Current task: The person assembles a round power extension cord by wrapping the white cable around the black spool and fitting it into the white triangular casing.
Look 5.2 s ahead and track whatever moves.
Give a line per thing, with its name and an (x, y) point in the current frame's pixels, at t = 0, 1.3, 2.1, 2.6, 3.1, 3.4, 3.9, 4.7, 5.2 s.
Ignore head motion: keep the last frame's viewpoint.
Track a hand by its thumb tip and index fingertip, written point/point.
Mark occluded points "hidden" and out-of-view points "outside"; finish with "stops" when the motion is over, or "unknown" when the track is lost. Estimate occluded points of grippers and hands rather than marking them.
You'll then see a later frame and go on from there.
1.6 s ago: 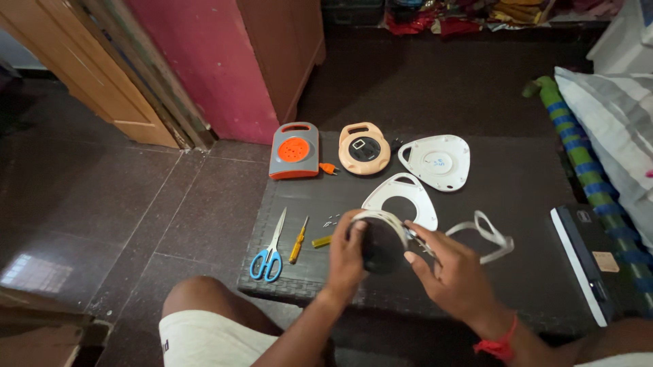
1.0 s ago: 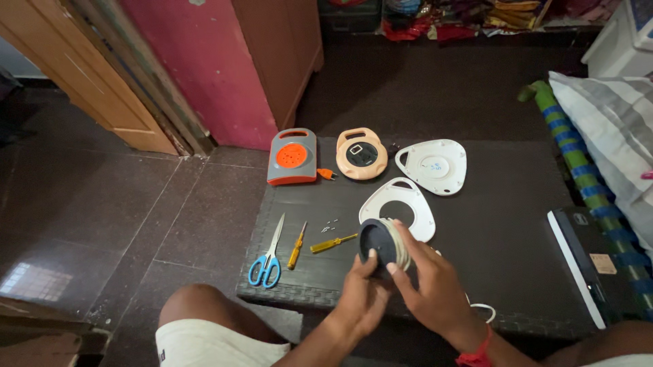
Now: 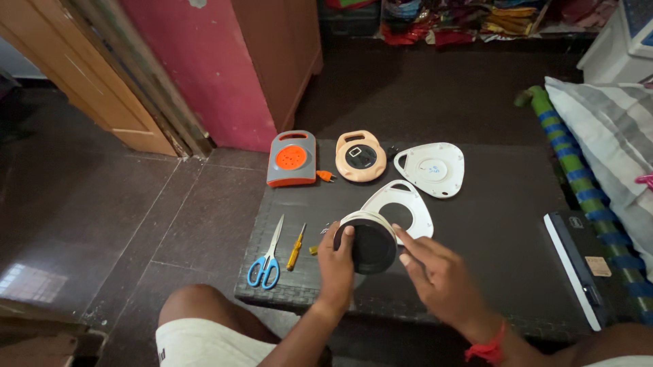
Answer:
black spool with blue socket face and white cable: (367, 244) (369, 252) (401, 268) (390, 269) (339, 238) (365, 256) (346, 244) (370, 268) (385, 273)
left hand: (349, 226)/(359, 224) (344, 237)/(362, 237) (369, 271)/(389, 239) (390, 260)/(388, 224) (322, 217)/(328, 207) (347, 230)/(359, 221) (324, 220)/(337, 210) (369, 245)/(368, 238) (389, 261)/(385, 215)
right hand: (403, 257)/(394, 221) (392, 266)/(392, 221) (419, 256)/(401, 226) (402, 274)/(399, 234) (479, 235)/(474, 238) (425, 272)/(424, 236) (427, 235)/(424, 229) (465, 229)/(441, 232) (449, 239)/(438, 231)

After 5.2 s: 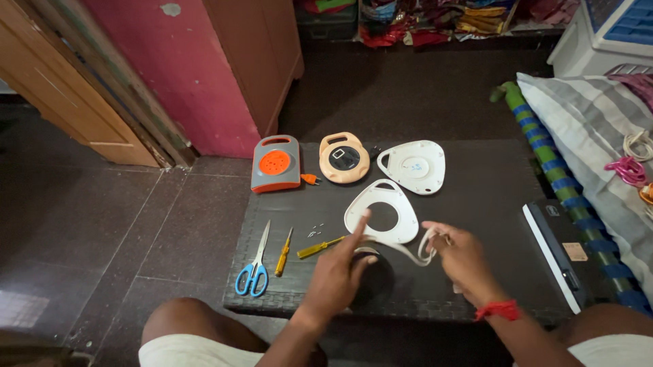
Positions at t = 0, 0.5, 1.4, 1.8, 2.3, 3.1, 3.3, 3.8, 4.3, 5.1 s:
black spool with blue socket face and white cable: (371, 273) (382, 292) (383, 296) (379, 296) (365, 286) (370, 291) (374, 291) (377, 283) (379, 280) (353, 257)
left hand: (374, 261)/(367, 215) (402, 291)/(399, 281) (396, 268)/(397, 265) (380, 255)/(378, 266) (361, 238)/(369, 249) (370, 250)/(374, 249) (376, 258)/(377, 254) (391, 277)/(382, 251) (386, 267)/(381, 247) (323, 245)/(330, 230)
right hand: (433, 235)/(422, 228) (413, 257)/(403, 227) (402, 253)/(413, 243) (400, 268)/(384, 229) (434, 244)/(431, 221) (419, 245)/(424, 222) (385, 266)/(378, 247) (407, 250)/(404, 248) (408, 253)/(402, 247) (367, 269)/(372, 226)

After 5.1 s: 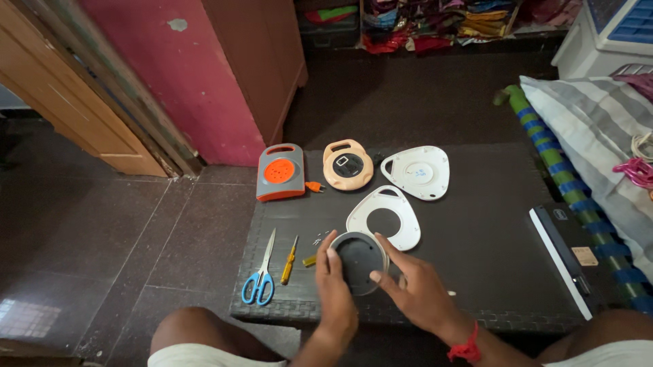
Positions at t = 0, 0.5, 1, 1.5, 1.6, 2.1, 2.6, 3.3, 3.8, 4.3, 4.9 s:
black spool with blue socket face and white cable: (358, 263) (382, 268) (333, 252) (375, 272) (371, 267) (340, 260) (379, 244) (395, 237) (467, 200) (507, 198) (504, 211)
white triangular casing back: (419, 171) (419, 171) (419, 171) (419, 171) (419, 171) (419, 171) (419, 171) (419, 171) (419, 171) (418, 169) (468, 249)
left hand: (329, 252)/(336, 236) (374, 253)/(376, 234) (321, 232)/(324, 219) (369, 259)/(372, 243) (364, 252)/(366, 237) (318, 253)/(331, 243) (349, 248)/(349, 242) (362, 232)/(376, 225) (423, 213)/(440, 203) (455, 225)/(439, 203) (461, 306)/(459, 284)
right hand: (372, 275)/(377, 232) (399, 270)/(388, 243) (455, 241)/(447, 234) (404, 273)/(392, 231) (398, 264)/(385, 228) (376, 289)/(370, 249) (397, 247)/(394, 218) (418, 239)/(417, 216) (487, 203)/(486, 190) (525, 195)/(521, 184) (518, 210)/(517, 198)

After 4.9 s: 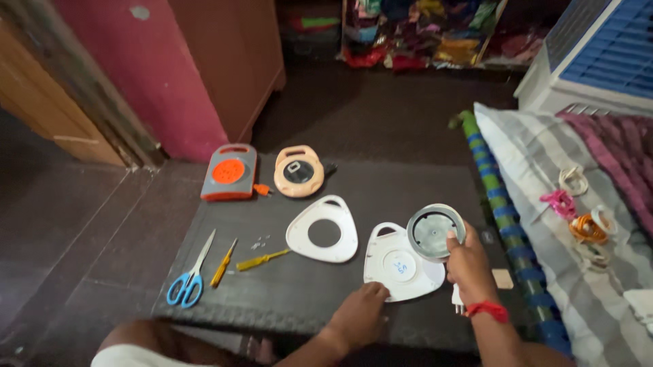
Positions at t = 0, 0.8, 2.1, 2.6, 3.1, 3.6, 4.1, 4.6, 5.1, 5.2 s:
black spool with blue socket face and white cable: (436, 231) (363, 271) (346, 291) (345, 286) (345, 286) (344, 290) (346, 290) (344, 289) stops
white triangular casing back: (400, 265) (340, 309) (327, 296) stops
left hand: (385, 320)/(387, 298) (325, 340)/(321, 322) (302, 306)/(301, 308) (314, 320)/(327, 331) (304, 313)/(308, 305) (277, 308)/(279, 304) (276, 300)/(285, 289) (288, 306)/(287, 287) (271, 295)/(278, 281) (268, 288)/(275, 277)
right hand: (448, 232)/(451, 220) (360, 275)/(376, 247) (362, 319)/(369, 306) (321, 317)/(312, 319) (324, 303)/(315, 297) (358, 284)/(366, 263) (349, 299)/(355, 280) (345, 291)/(364, 262) (337, 313)/(353, 258) (335, 313)/(352, 260)

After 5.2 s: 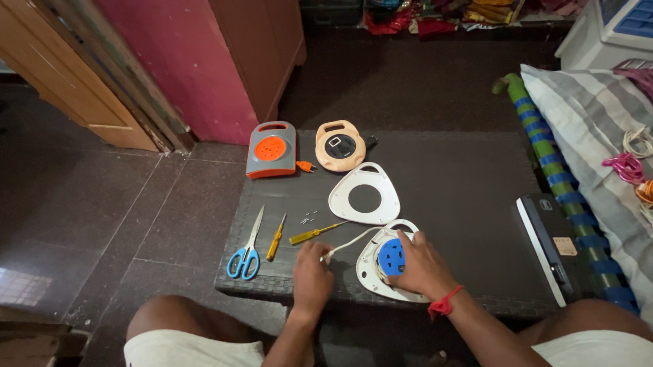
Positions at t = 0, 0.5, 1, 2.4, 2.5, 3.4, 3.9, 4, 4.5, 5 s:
black spool with blue socket face and white cable: (394, 257) (394, 258) (400, 254) (404, 249) (403, 251) (402, 257) (402, 251) (405, 252) (410, 258) (410, 258)
white triangular casing back: (391, 262) (391, 262) (398, 260) (404, 258) (404, 258) (402, 264) (402, 261) (403, 261) (418, 261) (417, 270)
left hand: (322, 262)/(328, 251) (317, 273)/(326, 272) (322, 272)/(332, 273) (346, 279)/(350, 266) (345, 277)/(350, 266) (334, 268)/(341, 260) (338, 258)/(334, 233) (338, 253)/(335, 224) (364, 220)/(366, 214) (363, 198)/(368, 174)
right hand: (391, 283)/(403, 231) (392, 283)/(403, 234) (396, 277)/(412, 233) (387, 267)/(417, 226) (399, 275)/(409, 225) (412, 279)/(406, 232) (402, 269)/(416, 227) (409, 268)/(421, 233) (431, 261)/(441, 244) (428, 260)/(438, 245)

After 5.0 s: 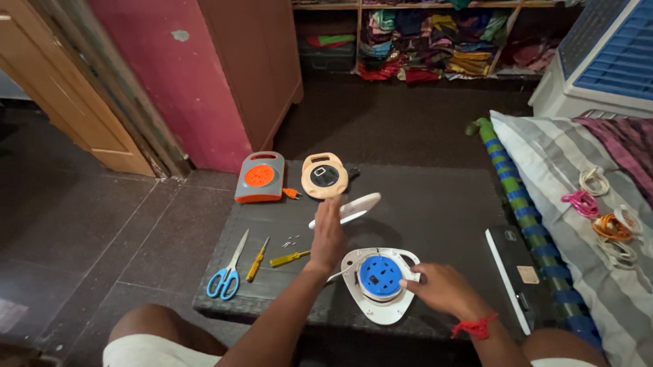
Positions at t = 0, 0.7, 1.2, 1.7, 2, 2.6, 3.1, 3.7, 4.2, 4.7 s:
black spool with blue socket face and white cable: (380, 276) (380, 276) (380, 276) (380, 276) (380, 276) (380, 276) (380, 276) (362, 276) (358, 278) (358, 281)
white triangular casing back: (380, 284) (368, 278) (368, 278) (368, 278) (368, 278) (368, 278) (358, 281) stops
white triangular casing cover with round hole: (347, 210) (375, 294) (398, 285) (397, 284) (385, 287) (379, 290) (373, 289) (373, 288) (370, 291) (370, 293)
left hand: (342, 221)/(346, 199) (343, 307)/(344, 293) (348, 288)/(337, 267) (348, 285)/(357, 289) (358, 293)/(358, 295) (355, 298)/(348, 278) (353, 293)/(335, 272) (355, 292)/(334, 265) stops
right hand: (402, 283)/(414, 270) (405, 270)/(403, 257) (435, 266)/(427, 253) (435, 264)/(428, 250) (422, 258)/(413, 251) (415, 272)/(412, 271) (409, 280)/(410, 276) (411, 285)/(409, 284) (407, 290)/(411, 290) (409, 293)/(411, 292)

